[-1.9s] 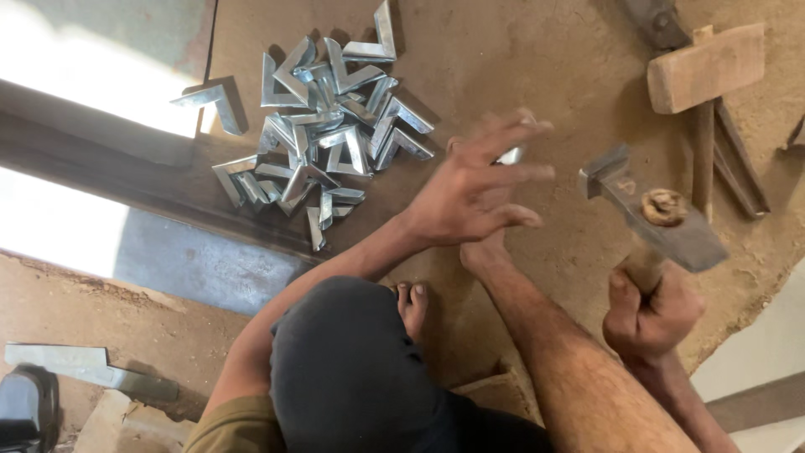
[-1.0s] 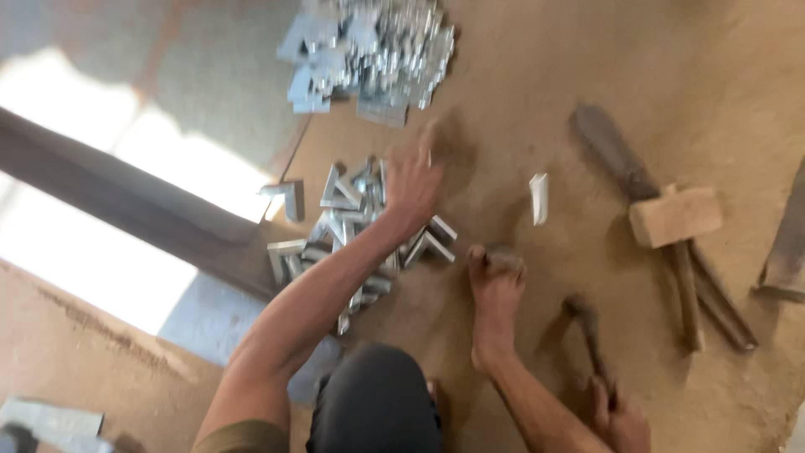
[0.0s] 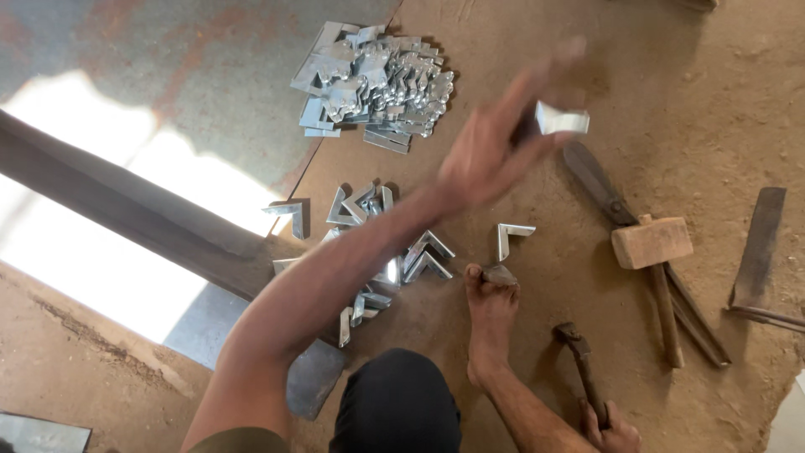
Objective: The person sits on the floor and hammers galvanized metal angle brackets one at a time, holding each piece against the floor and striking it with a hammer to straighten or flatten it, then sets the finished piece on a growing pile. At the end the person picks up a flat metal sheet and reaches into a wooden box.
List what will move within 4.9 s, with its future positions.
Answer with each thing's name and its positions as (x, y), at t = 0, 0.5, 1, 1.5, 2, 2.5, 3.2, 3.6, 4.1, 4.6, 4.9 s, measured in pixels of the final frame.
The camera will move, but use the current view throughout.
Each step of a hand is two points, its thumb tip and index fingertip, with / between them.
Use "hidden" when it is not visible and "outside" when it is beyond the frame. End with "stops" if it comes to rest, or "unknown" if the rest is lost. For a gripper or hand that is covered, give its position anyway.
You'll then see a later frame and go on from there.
galvanized corner bracket: (561, 121) (456, 267) (442, 261) (448, 254) (453, 256) (456, 262) (454, 271) stops
left hand: (557, 129)/(554, 60) (447, 257)/(452, 249) (445, 263)/(446, 231) (449, 259)/(446, 216) (452, 264)/(455, 222) (456, 263)/(463, 241) (457, 270)/(464, 253) (459, 278)/(474, 262) (459, 278)/(474, 262) (461, 276)/(473, 262) (458, 272)/(466, 252)
right hand: (474, 288)/(477, 262) (495, 298)/(492, 281) (476, 287)/(482, 266) (473, 283)/(481, 265) (479, 285)/(484, 263) (487, 304)/(484, 273) (483, 311)/(478, 274) (491, 288)/(492, 271) (489, 291)/(488, 274) (492, 283)/(492, 272) (491, 280)/(492, 271)

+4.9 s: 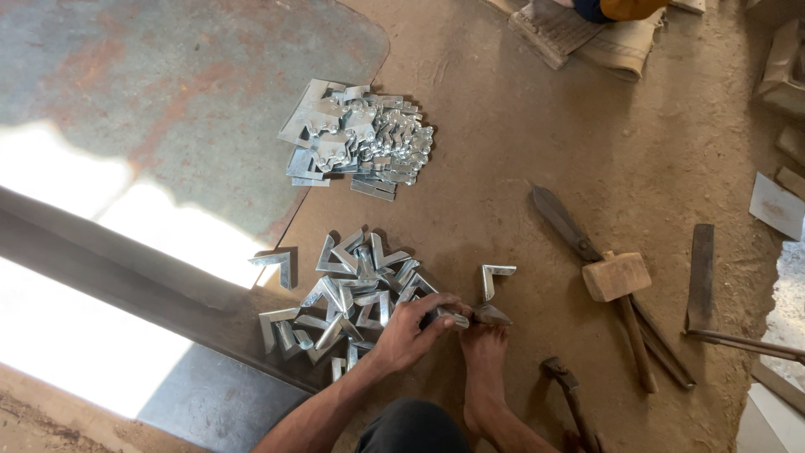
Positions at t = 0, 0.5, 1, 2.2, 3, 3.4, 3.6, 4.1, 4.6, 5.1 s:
steel hammer with wooden handle: (563, 385) (566, 386) (567, 388) (600, 385) (537, 356) (585, 374) (663, 401) (538, 379) (645, 370) (610, 373)
galvanized corner bracket: (450, 317) (439, 301) (446, 308) (511, 327) (495, 330) (496, 321) (502, 334) (502, 331) (549, 305) (567, 309)
left hand: (452, 319)/(456, 298) (440, 304)/(442, 282) (444, 309)/(446, 287) (520, 341)/(516, 310) (502, 342)/(512, 308) (503, 359)/(512, 322) (522, 357)/(523, 334) (517, 347)/(526, 321) (546, 324)/(537, 248) (429, 259)/(433, 243)
right hand: (475, 324)/(475, 314) (467, 332)/(467, 303) (477, 340)/(472, 306) (607, 434)/(607, 423) (541, 379)/(551, 375) (478, 355)/(478, 342) (471, 340)/(478, 331) (573, 424)/(582, 432) (454, 339)/(463, 321) (457, 325)/(467, 331)

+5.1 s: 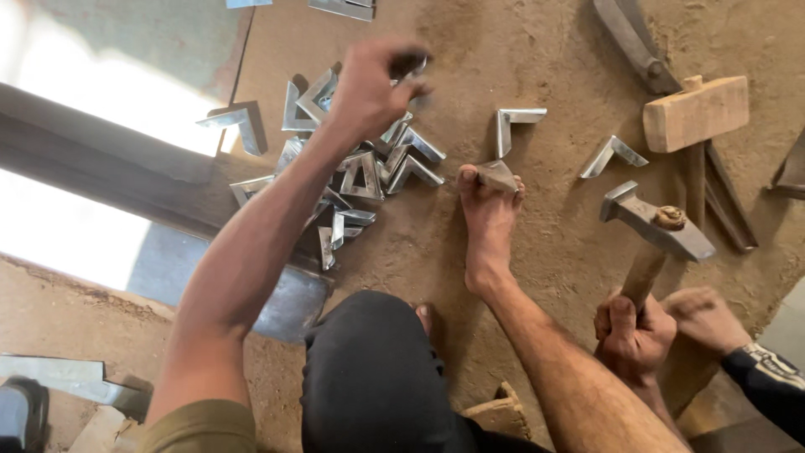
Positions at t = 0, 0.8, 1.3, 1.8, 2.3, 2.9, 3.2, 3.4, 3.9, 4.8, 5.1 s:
steel hammer with wooden handle: (657, 233) (645, 228) (649, 309) (630, 216) (668, 289) (565, 215) (740, 229) (729, 236) (691, 230) (633, 210) (628, 242)
galvanized corner bracket: (413, 65) (526, 182) (523, 183) (513, 179) (524, 184) (520, 178) (605, 137) (569, 98) (562, 60) stops
galvanized corner bracket: (415, 142) (415, 142) (415, 142) (415, 142) (415, 142) (415, 142) (424, 148) (429, 152) (456, 105) (525, 183) (525, 184)
left hand: (425, 93)/(431, 68) (545, 211)/(565, 147) (542, 205)/(553, 166) (510, 197)/(536, 143) (541, 204)/(547, 176) (530, 204)/(556, 156) (568, 141)/(583, 56) (419, 150)/(437, 134) (485, 130)/(478, 98) (534, 203)/(548, 160) (540, 206)/(552, 166)
right hand: (465, 180)/(480, 186) (633, 308)/(635, 313) (490, 184)/(500, 173) (482, 193)/(488, 181) (534, 224)/(548, 222) (591, 261)/(603, 269) (674, 290)/(647, 314) (662, 294)/(641, 316) (646, 294)/(632, 313) (639, 286)/(644, 277) (598, 268)/(616, 284)

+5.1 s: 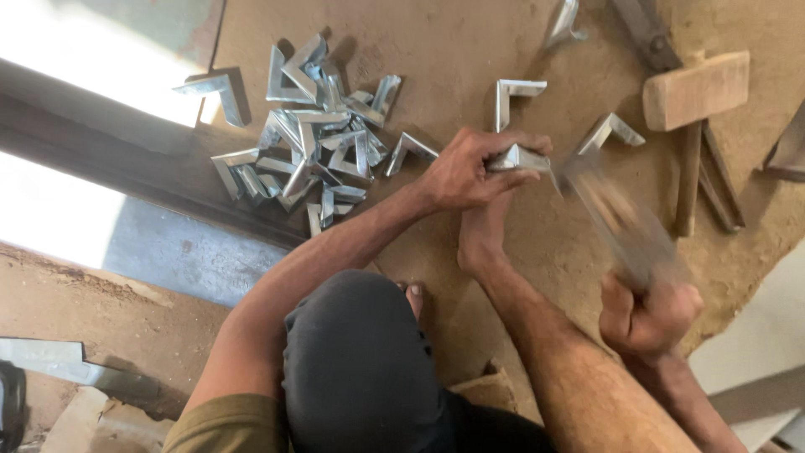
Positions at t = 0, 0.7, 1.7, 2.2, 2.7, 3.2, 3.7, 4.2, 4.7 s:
steel hammer with wooden handle: (616, 220) (747, 356) (709, 207) (674, 206) (740, 320) (600, 231) (676, 193) (667, 254) (706, 193)
galvanized corner bracket: (518, 160) (516, 163) (572, 109) (541, 208) stops
galvanized corner bracket: (409, 147) (409, 147) (472, 130) (503, 121) (514, 160) (516, 158) (505, 170) (521, 161) (566, 104)
left hand: (533, 183)/(546, 142) (540, 180)/(541, 163) (521, 128)/(530, 50) (502, 157)/(497, 118) (527, 180)/(539, 138) (521, 178)/(538, 132) (520, 191)/(534, 158) (536, 184)/(549, 149) (481, 133)/(508, 83)
right hand: (587, 246)/(602, 262) (690, 336)/(668, 320) (640, 270)/(616, 297) (625, 272)/(612, 293) (610, 273)/(618, 280) (520, 189)/(534, 175) (475, 197)/(504, 173) (511, 184)/(534, 156) (469, 186)/(470, 147)

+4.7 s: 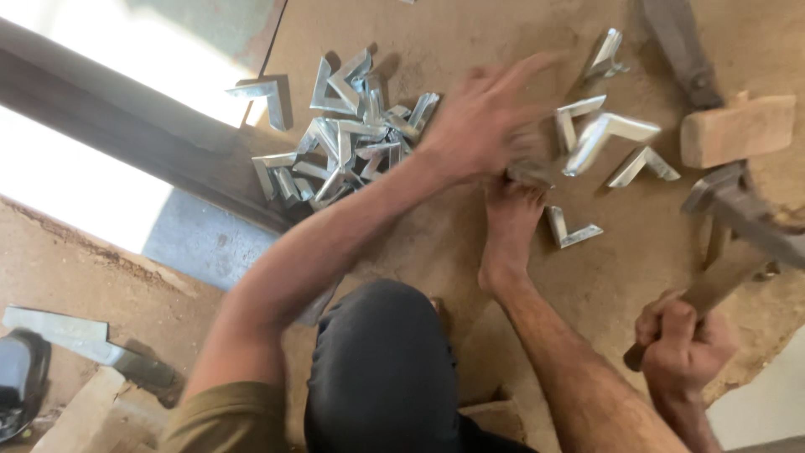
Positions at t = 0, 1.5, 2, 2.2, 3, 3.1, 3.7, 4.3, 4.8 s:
steel hammer with wooden handle: (742, 233) (690, 332) (667, 198) (739, 219) (624, 283) (581, 213) (749, 221) (690, 233) (714, 323)
galvanized corner bracket: (604, 133) (632, 196) stops
galvanized corner bracket: (419, 118) (558, 181) (545, 177) (547, 178) (554, 180) (551, 178) (625, 89) stops
galvanized corner bracket: hidden (381, 99) (381, 99) (381, 99) (381, 99) (381, 99) (428, 69) (556, 177) (554, 180)
left hand: (514, 155)/(546, 109) (572, 205)/(581, 167) (552, 206)/(569, 145) (565, 224)/(574, 187) (556, 200)/(584, 156) (559, 204)/(590, 154) (425, 84)/(416, 61) (566, 209)/(589, 141) (571, 200)/(583, 163)
right hand: (496, 205)/(501, 167) (635, 307)/(638, 313) (507, 208)/(520, 198) (499, 207)/(523, 184) (614, 284)/(633, 278) (611, 279)/(629, 282) (675, 298)/(643, 307) (668, 316)/(656, 328) (646, 295)/(639, 302)

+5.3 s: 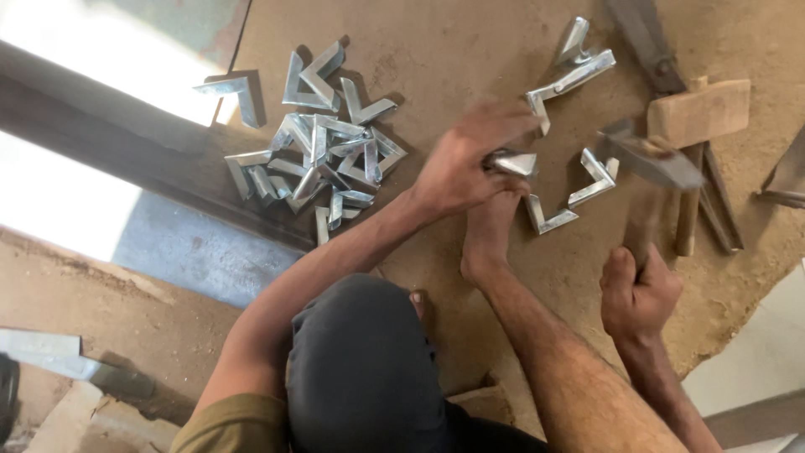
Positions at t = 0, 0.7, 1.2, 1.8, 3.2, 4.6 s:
steel hammer with wooden handle: (650, 170) (664, 262) (610, 193) (665, 215) (553, 217) (632, 211)
galvanized corner bracket: (512, 164) (530, 169) (536, 167) (594, 143) stops
galvanized corner bracket: (318, 74) (318, 74) (318, 74) (349, 73) (527, 165) (547, 160)
left hand: (526, 194)/(540, 130) (540, 188)/(553, 151) (550, 193)/(576, 121) (348, 73)/(343, 41) (539, 190)/(555, 144) (555, 188)/(570, 102)
right hand: (617, 252)/(612, 267) (604, 270)/(619, 281) (602, 263)/(607, 275) (627, 279)/(614, 297) (586, 258)/(601, 266) (602, 272)/(601, 282)

